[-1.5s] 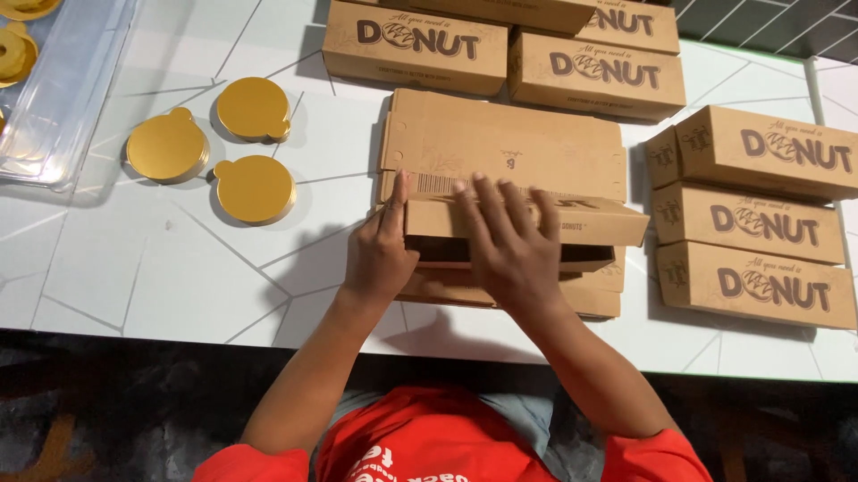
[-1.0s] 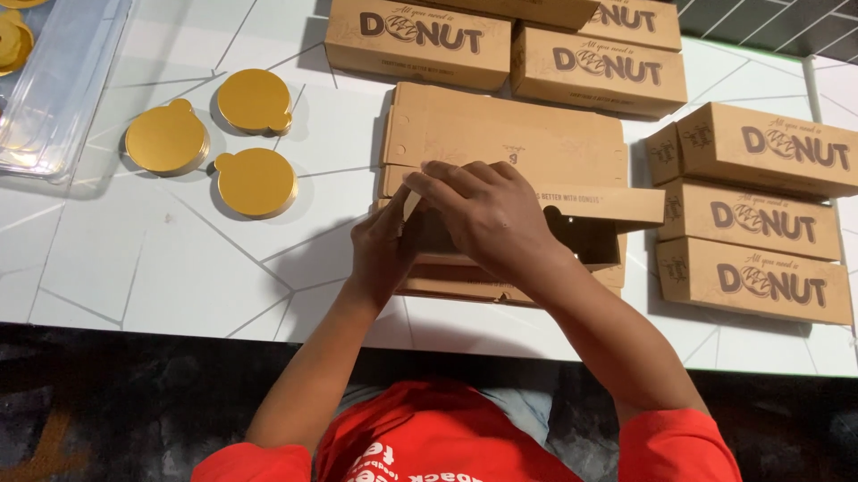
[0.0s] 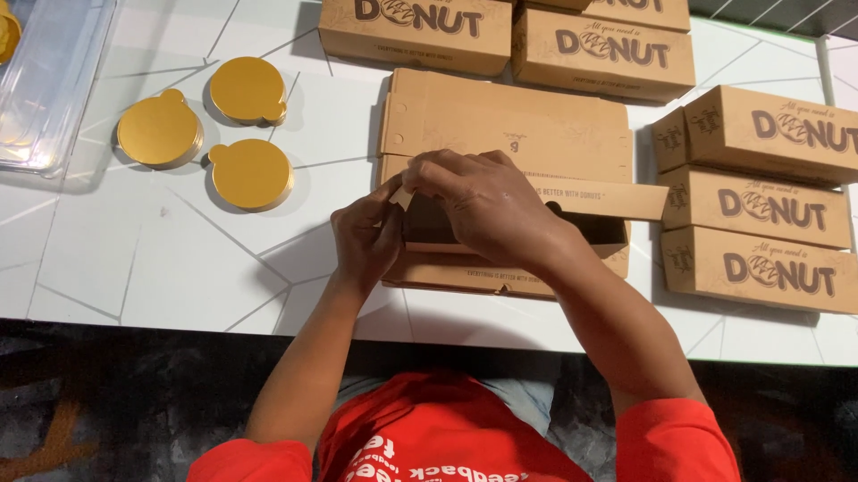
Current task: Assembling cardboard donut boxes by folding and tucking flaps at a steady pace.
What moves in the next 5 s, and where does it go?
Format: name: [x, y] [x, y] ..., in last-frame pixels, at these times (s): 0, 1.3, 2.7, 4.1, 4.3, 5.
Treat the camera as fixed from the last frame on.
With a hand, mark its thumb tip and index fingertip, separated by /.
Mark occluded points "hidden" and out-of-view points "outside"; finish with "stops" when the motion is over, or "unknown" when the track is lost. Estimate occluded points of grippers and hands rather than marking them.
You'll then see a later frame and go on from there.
left hand: [389, 201]/[402, 179] [406, 212]/[412, 201] [404, 211]/[410, 207] [404, 213]/[409, 207] [404, 210]/[406, 207] [417, 200]/[412, 199]
right hand: [435, 192]/[418, 192] [430, 219]/[428, 235] [430, 226]/[426, 222] [429, 229]/[424, 221] [427, 235]/[426, 227] [436, 235]/[432, 216]

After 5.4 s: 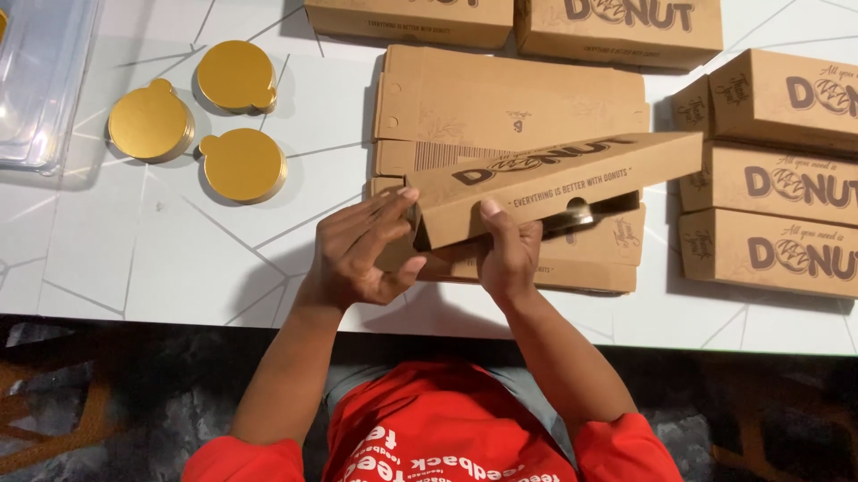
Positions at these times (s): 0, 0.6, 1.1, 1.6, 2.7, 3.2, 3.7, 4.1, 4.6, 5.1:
brown cardboard donut box: [539, 191] [495, 166] [487, 171] [489, 166] [483, 173] [481, 174] [463, 171] [524, 171] [519, 186] [497, 183]
left hand: [431, 260]/[409, 233] [441, 194]/[485, 128] [455, 192]/[504, 156] [517, 287]/[542, 253] [494, 274]/[524, 275] [498, 289]/[525, 281] [495, 300]/[539, 270] [491, 227]/[506, 159] [462, 279]/[452, 225] [362, 190]/[391, 123]
right hand: [490, 209]/[472, 224] [528, 227]/[542, 242] [557, 288]/[562, 252] [547, 289]/[559, 285] [546, 299]/[555, 304] [547, 304]/[555, 308] [527, 303]/[545, 273] [534, 314]/[539, 301] [547, 255]/[525, 250] [616, 204]/[611, 140]

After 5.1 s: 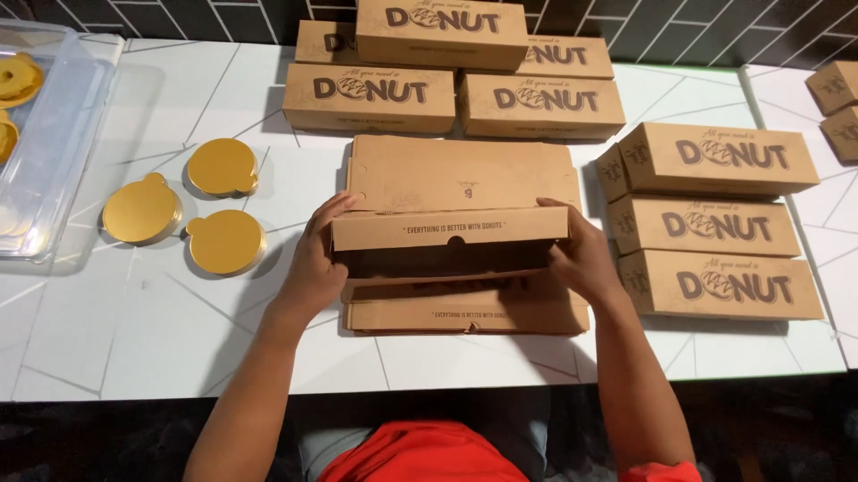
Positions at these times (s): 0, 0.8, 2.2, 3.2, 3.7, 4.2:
left hand: [331, 256]/[353, 198] [336, 268]/[362, 214] [384, 299]/[389, 252] [422, 293]/[413, 216] [416, 294]/[411, 217] [403, 301]/[407, 220]
right hand: [558, 252]/[544, 199] [547, 264]/[548, 209] [549, 277]/[530, 245] [450, 287]/[442, 225] [490, 285]/[497, 218] [452, 295]/[459, 223]

